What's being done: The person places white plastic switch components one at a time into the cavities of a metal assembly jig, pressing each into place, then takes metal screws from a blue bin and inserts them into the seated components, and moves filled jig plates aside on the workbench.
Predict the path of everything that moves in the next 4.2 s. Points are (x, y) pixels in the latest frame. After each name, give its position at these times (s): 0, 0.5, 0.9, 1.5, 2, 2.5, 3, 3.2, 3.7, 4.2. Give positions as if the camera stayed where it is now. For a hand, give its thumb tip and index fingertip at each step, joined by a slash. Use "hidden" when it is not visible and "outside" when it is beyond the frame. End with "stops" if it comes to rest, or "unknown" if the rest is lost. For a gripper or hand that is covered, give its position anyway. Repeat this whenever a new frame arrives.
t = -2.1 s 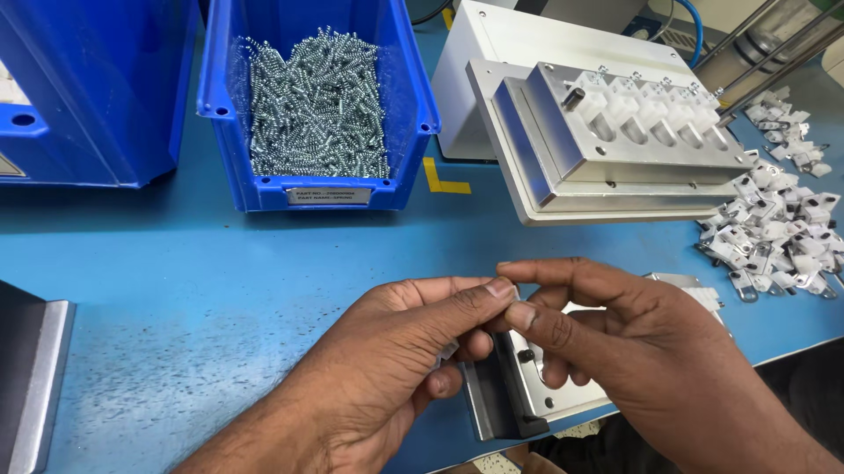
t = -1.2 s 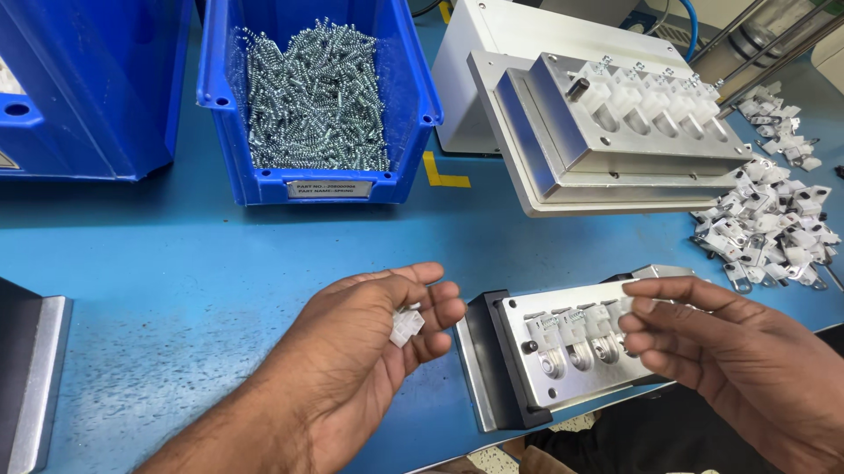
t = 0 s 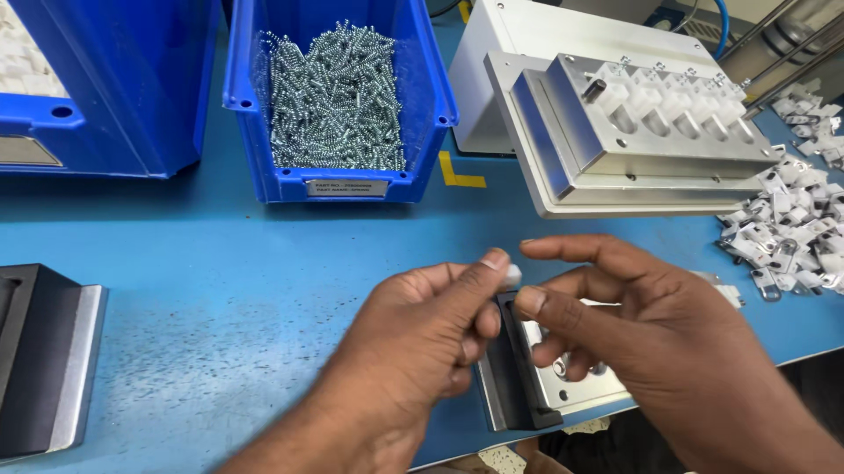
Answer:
handful of small white plastic covers: hidden hidden (438, 311) (428, 319) (465, 319) (457, 307) (449, 295) (396, 278) (416, 276) hidden
small white plastic cover: (510, 276) (584, 290) (566, 326) (558, 326) (566, 334) stops
small white plastic cover: hidden hidden hidden hidden (493, 281) (523, 280) (784, 115) (775, 68) (729, 94) (733, 103)
small white plastic cover: hidden hidden hidden hidden hidden hidden hidden hidden (442, 209) (537, 177)
left hand: (494, 261)/(496, 311) (515, 268)/(538, 313) (447, 273)/(452, 266) (419, 274)/(440, 285) (489, 247)/(501, 285) (512, 270)/(521, 316) (458, 234)/(469, 239) (414, 245)/(406, 223) (421, 216)/(433, 229) (518, 165)/(530, 201)
right hand: (553, 298)/(552, 269) (616, 296)/(601, 285) (598, 322)/(588, 323) (572, 322)/(622, 331) (562, 302)/(583, 305) (550, 290)/(536, 287) (818, 105)/(800, 102) (808, 64)/(789, 64) (759, 83)/(740, 86) (735, 93)/(739, 70)

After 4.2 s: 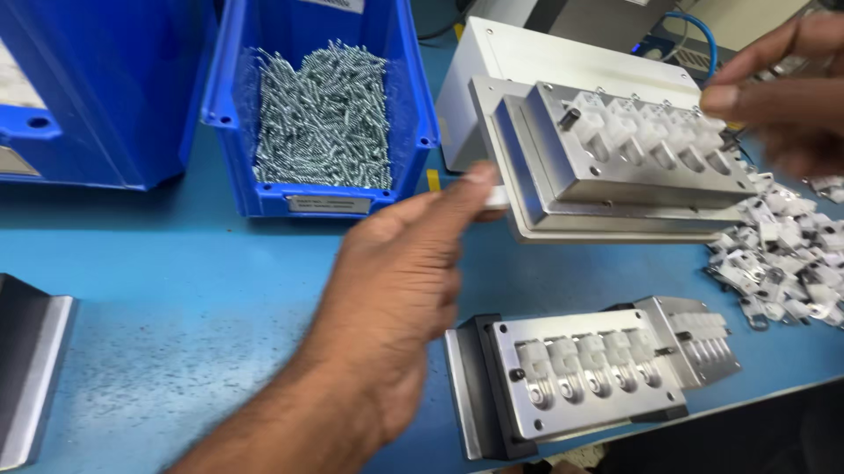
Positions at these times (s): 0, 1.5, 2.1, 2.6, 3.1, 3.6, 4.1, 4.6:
handful of small white plastic covers: hidden (370, 251) (430, 227) (455, 268) (478, 244) (412, 236) (367, 230) (364, 215)
small white plastic cover: (496, 198) (686, 119) hidden hidden hidden hidden hidden hidden
small white plastic cover: hidden hidden hidden (479, 218) (561, 162) (671, 105) (667, 115) (671, 124)
left hand: (474, 185)/(492, 221) (378, 206)/(387, 211) (419, 181)/(459, 191) (449, 205)/(491, 215) (486, 158)/(520, 166) (389, 258)/(406, 253) (364, 210)/(380, 212) (361, 184)/(382, 199)
right hand: (711, 118)/(716, 95) (711, 105)/(692, 114) (660, 107)/(672, 109) (495, 209)/(486, 194) (591, 155)/(581, 130) (706, 91)/(686, 94) (684, 110)/(665, 116) (682, 116)/(693, 118)

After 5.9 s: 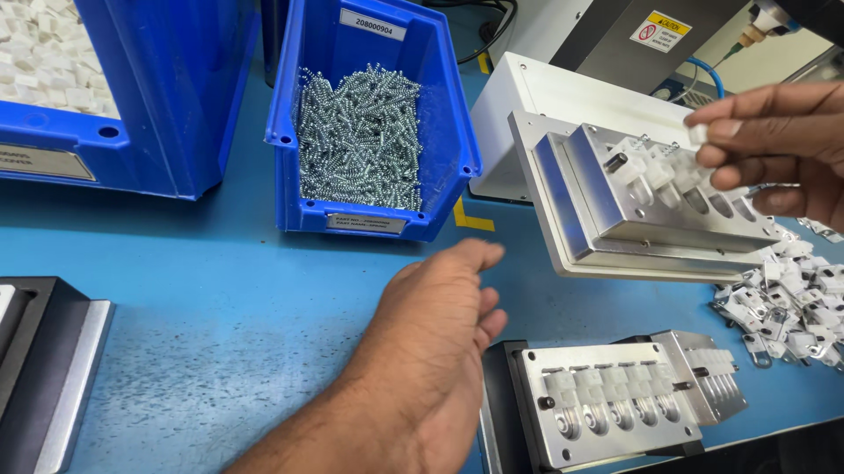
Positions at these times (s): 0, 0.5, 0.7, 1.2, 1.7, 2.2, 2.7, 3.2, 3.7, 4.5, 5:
small white plastic cover: (698, 134) (667, 148) (669, 147) (663, 156) hidden hidden hidden hidden hidden hidden (672, 169)
small white plastic cover: hidden (429, 279) (438, 263) (465, 215) (520, 209) (550, 203) (555, 217) (674, 117) (639, 144) (644, 138) (624, 131)
left hand: (496, 249)/(484, 262) (436, 243)/(443, 254) (447, 251)/(449, 248) (451, 196)/(471, 198) (510, 200)/(543, 192) (512, 191)/(544, 209) (536, 214)/(553, 222) (532, 225)/(538, 240) (497, 216)/(504, 232) (459, 275)/(462, 280) (540, 272)/(537, 276)
right hand: (724, 123)/(702, 120) (697, 143)/(674, 144) (689, 143)/(678, 148) (694, 146)/(709, 134) (542, 228)/(534, 195) (587, 205)/(564, 178) (587, 218)/(565, 182) (701, 101)/(685, 105) (671, 127)/(653, 130) (619, 121)/(618, 131) (635, 111)/(625, 115)

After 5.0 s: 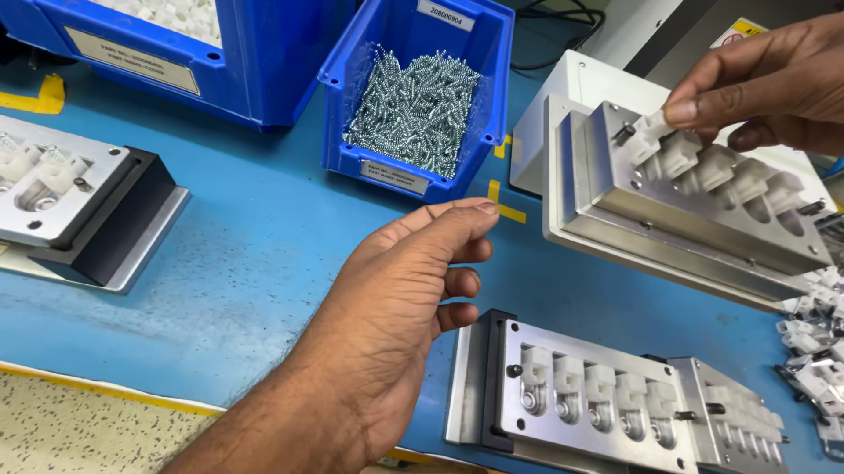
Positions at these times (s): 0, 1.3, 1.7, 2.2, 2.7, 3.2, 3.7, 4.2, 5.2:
small white plastic cover: (655, 125) (661, 131) (639, 144) stops
handful of assembled white switches: hidden hidden hidden (535, 376) (559, 381) (594, 377) (637, 372) (719, 412) (767, 431)
handful of assembled white switches: hidden hidden hidden (645, 403) (615, 392) (841, 407) (796, 454) outside (785, 433)
left hand: (487, 208)/(497, 224) (430, 191)/(436, 214) (570, 270)/(531, 309) (557, 400)/(549, 358) (563, 394)/(538, 356) (597, 349)/(563, 340) (668, 303)/(651, 326) (718, 450)/(687, 404) (736, 441)/(731, 414)
right hand: (682, 113)/(674, 119) (676, 129)/(675, 133) (777, 232)/(805, 232) (651, 426)/(654, 379) (627, 412)/(620, 368) outside (743, 444)/(731, 411) outside (746, 441)/(743, 403)

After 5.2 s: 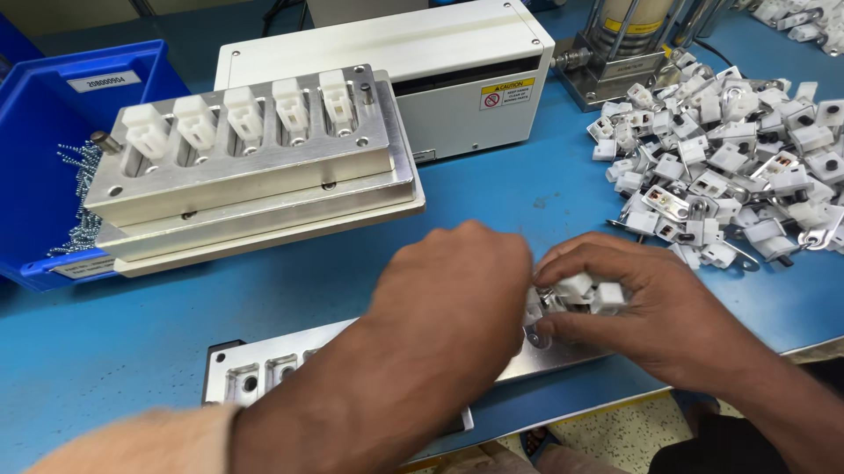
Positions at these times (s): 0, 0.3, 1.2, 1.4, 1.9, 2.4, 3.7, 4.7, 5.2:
handful of assembled white switches: (530, 309) (423, 437) outside outside hidden hidden hidden hidden hidden
handful of assembled white switches: (583, 294) (615, 250) outside outside hidden hidden hidden hidden hidden
handful of assembled white switches: (170, 129) (170, 129) hidden hidden hidden (142, 137) outside outside hidden
handful of assembled white switches: (314, 104) (314, 104) hidden hidden hidden (397, 80) (336, 88) outside hidden
left hand: (499, 337)/(495, 310) (534, 326)/(507, 281) outside outside outside (18, 126)/(86, 89) outside outside outside
right hand: (549, 322)/(539, 283) (590, 276)/(584, 239) outside outside outside (396, 89)/(393, 47) (302, 125)/(315, 80) outside (455, 444)/(473, 425)

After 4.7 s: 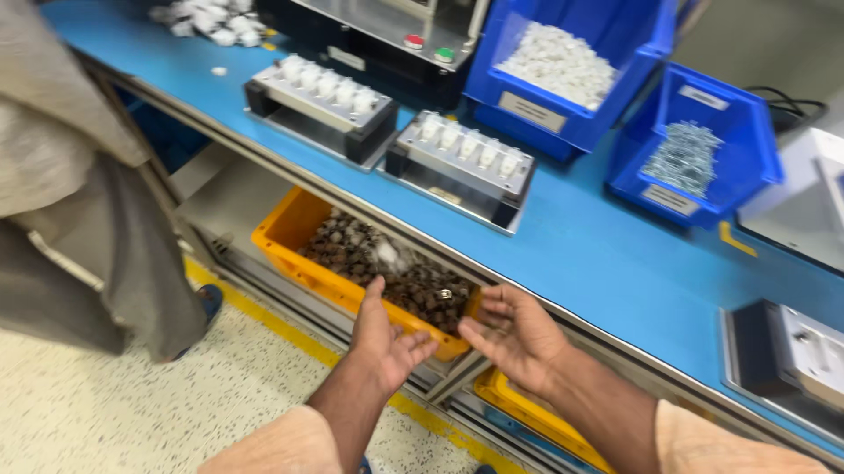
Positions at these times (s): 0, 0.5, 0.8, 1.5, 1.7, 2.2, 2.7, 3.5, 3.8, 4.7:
metal five-cavity jig plate: outside outside outside outside outside (716, 309) (689, 300) (793, 314) hidden hidden
left hand: (379, 290)/(390, 322) (533, 363)/(541, 386) outside/(826, 330) (810, 439)/(819, 330) (729, 338)/(683, 275) (665, 384)/(661, 278) (629, 369)/(626, 279) outside outside outside
right hand: (481, 305)/(477, 308) outside outside outside outside (694, 391)/(686, 299) (644, 364)/(655, 278) outside outside outside

